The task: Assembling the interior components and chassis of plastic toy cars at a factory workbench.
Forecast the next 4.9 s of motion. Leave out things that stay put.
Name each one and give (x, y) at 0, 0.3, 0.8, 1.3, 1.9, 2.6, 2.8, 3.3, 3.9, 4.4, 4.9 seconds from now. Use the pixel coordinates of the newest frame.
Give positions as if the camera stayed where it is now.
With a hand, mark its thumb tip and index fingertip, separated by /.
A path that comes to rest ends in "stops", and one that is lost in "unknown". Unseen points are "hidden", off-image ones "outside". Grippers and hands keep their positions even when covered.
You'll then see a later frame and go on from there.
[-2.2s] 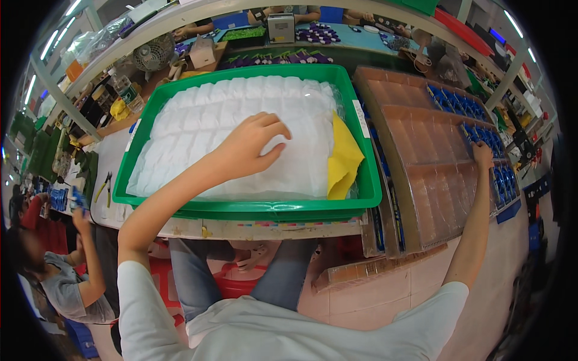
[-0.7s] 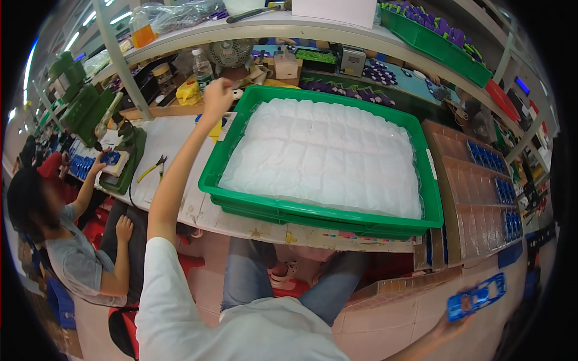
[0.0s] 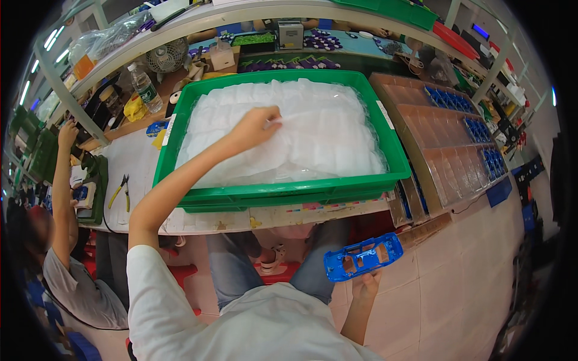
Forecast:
white foam sheet: (280, 128) (250, 122) (223, 140) (231, 273) hidden hidden hidden hidden hidden hidden hidden
blue toy car shell: (363, 257) (359, 267) (329, 269) (286, 293) (330, 290) (324, 275) (325, 275) (340, 264) (337, 266) (339, 258) (330, 251)
left hand: (280, 125)/(278, 119) (212, 90)/(213, 84) (188, 128)/(177, 113) (206, 285)/(204, 236) (303, 215)/(306, 210) (324, 215)/(326, 210) (320, 213)/(323, 208) (301, 276)/(308, 280) (295, 118)/(292, 102) (288, 116)/(280, 103) (233, 152)/(248, 142)
right hand: (366, 275)/(372, 242) (374, 278)/(360, 248) (347, 281)/(326, 249) (299, 315)/(279, 277) (328, 296)/(334, 281) (319, 281)/(329, 269) (321, 279)/(331, 269) (335, 276)/(347, 257) (367, 276)/(351, 259) (365, 269)/(349, 244) (356, 264)/(333, 234)

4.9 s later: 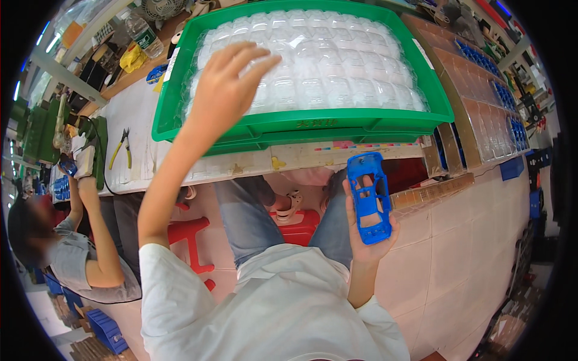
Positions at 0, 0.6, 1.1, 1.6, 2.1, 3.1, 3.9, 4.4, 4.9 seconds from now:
blue toy car shell: (369, 198) (393, 204) (374, 201) (295, 239) (264, 241) (215, 241) (230, 249) (235, 247) (231, 246)
clear plastic window insert: hidden (284, 176) (247, 141) (271, 171) (239, 209) (193, 211) (208, 218) (216, 216) (211, 215)
left hand: (256, 72)/(277, 59) (246, 173)/(243, 169) (227, 173)/(225, 169) (256, 200)/(252, 195) (219, 201)/(236, 198) (168, 207)/(175, 197) (185, 200)/(187, 209) (194, 206)/(199, 192) (204, 207)/(210, 214)
right hand: (399, 214)/(371, 178) (419, 213)/(392, 172) (398, 212)/(373, 177) (348, 238)/(291, 213) (300, 241)/(257, 219) (230, 236)/(207, 225) (246, 248)/(222, 232) (255, 246)/(228, 231) (247, 245)/(224, 230)

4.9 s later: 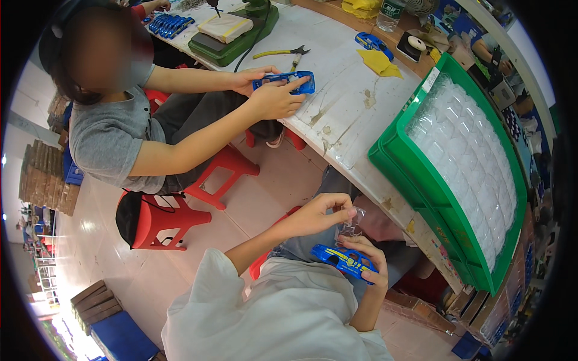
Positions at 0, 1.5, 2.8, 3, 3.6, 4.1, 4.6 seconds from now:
blue toy car shell: (344, 262) (378, 279) (414, 266) (411, 267) (401, 237) (411, 240) (414, 244)
clear plastic window insert: (351, 224) (398, 240) (395, 229) (345, 189) (391, 244) (398, 258) (401, 257)
left hand: (354, 214)/(346, 219) (374, 256)/(377, 248) (375, 247)/(371, 236) (329, 197)/(330, 196) (359, 252)/(367, 256) (374, 277)/(386, 282) (371, 274)/(386, 272)
right hand: (366, 276)/(346, 243) (400, 297)/(380, 259) (425, 279)/(418, 246) (423, 280)/(416, 247) (416, 255)/(404, 221) (421, 262)/(417, 224) (422, 267)/(419, 229)

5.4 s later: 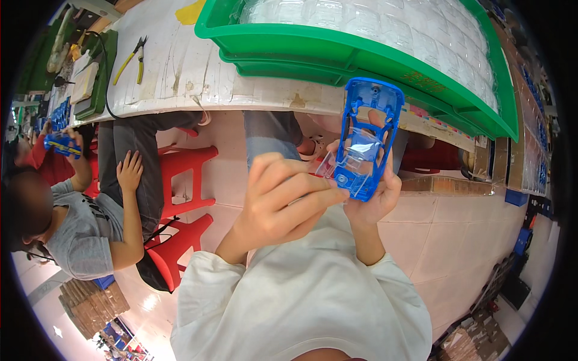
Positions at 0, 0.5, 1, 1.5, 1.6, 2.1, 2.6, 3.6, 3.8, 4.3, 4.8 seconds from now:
blue toy car shell: (368, 138) (376, 144) (375, 147) (365, 147) (365, 147) (366, 150) (354, 152) (280, 150) (280, 163) (272, 167) (271, 168)
clear plastic window insert: (352, 160) (371, 160) (371, 158) (364, 158) (365, 157) (366, 161) (355, 161) (281, 151) (280, 161) (271, 166) (271, 166)
left hand: (319, 203)/(339, 189) (344, 206)/(364, 197) (339, 205)/(363, 194) (349, 190)/(354, 159) (358, 201)/(357, 161) (368, 207)/(361, 158) (355, 199)/(353, 161) (270, 157)/(233, 129) (270, 155)/(264, 149) (268, 161)/(265, 161) (268, 160)/(263, 163)
right hand: (391, 167)/(370, 117) (398, 178)/(376, 129) (397, 181)/(376, 129) (390, 181)/(369, 125) (393, 179)/(373, 125) (391, 187)/(364, 129) (392, 182)/(358, 123) (310, 145)/(274, 139) (280, 161)/(279, 148) (276, 161)/(278, 161) (275, 162)/(279, 162)

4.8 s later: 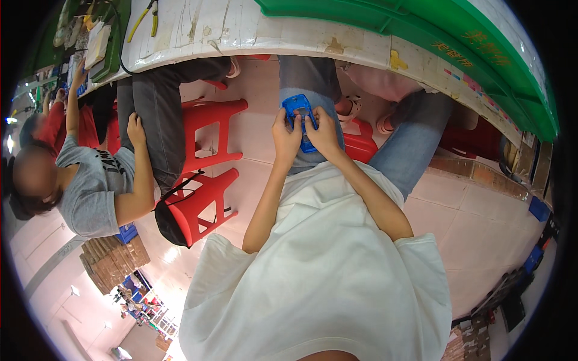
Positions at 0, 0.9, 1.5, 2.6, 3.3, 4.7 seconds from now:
right hand: (306, 116)/(311, 117) (309, 117)/(314, 116) (307, 117)/(313, 116) (311, 125)/(314, 122) (313, 121)/(318, 121) (550, 165)/(552, 174)

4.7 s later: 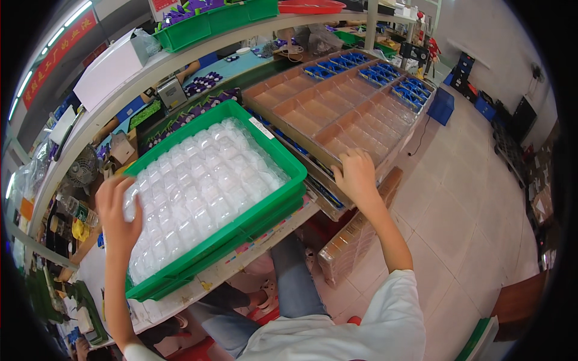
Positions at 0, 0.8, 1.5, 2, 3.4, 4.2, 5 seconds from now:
cardboard tray of car shells: (343, 108) (395, 132) (405, 149) (389, 138) (357, 126) stops
blue toy car shell: hidden hidden hidden hidden (383, 156) (313, 277) (260, 313)
left hand: (132, 198)/(130, 181) (322, 113)/(336, 96) (370, 195)/(371, 167) (301, 118)/(284, 114) (227, 224)/(229, 210) (166, 216)/(158, 196) (226, 314)/(213, 311)
right hand: (332, 167)/(343, 162) (464, 206)/(470, 202) (367, 267)/(398, 236) (431, 218)/(455, 211) (388, 166)/(391, 153) (331, 288)/(311, 248) (272, 321)/(243, 287)

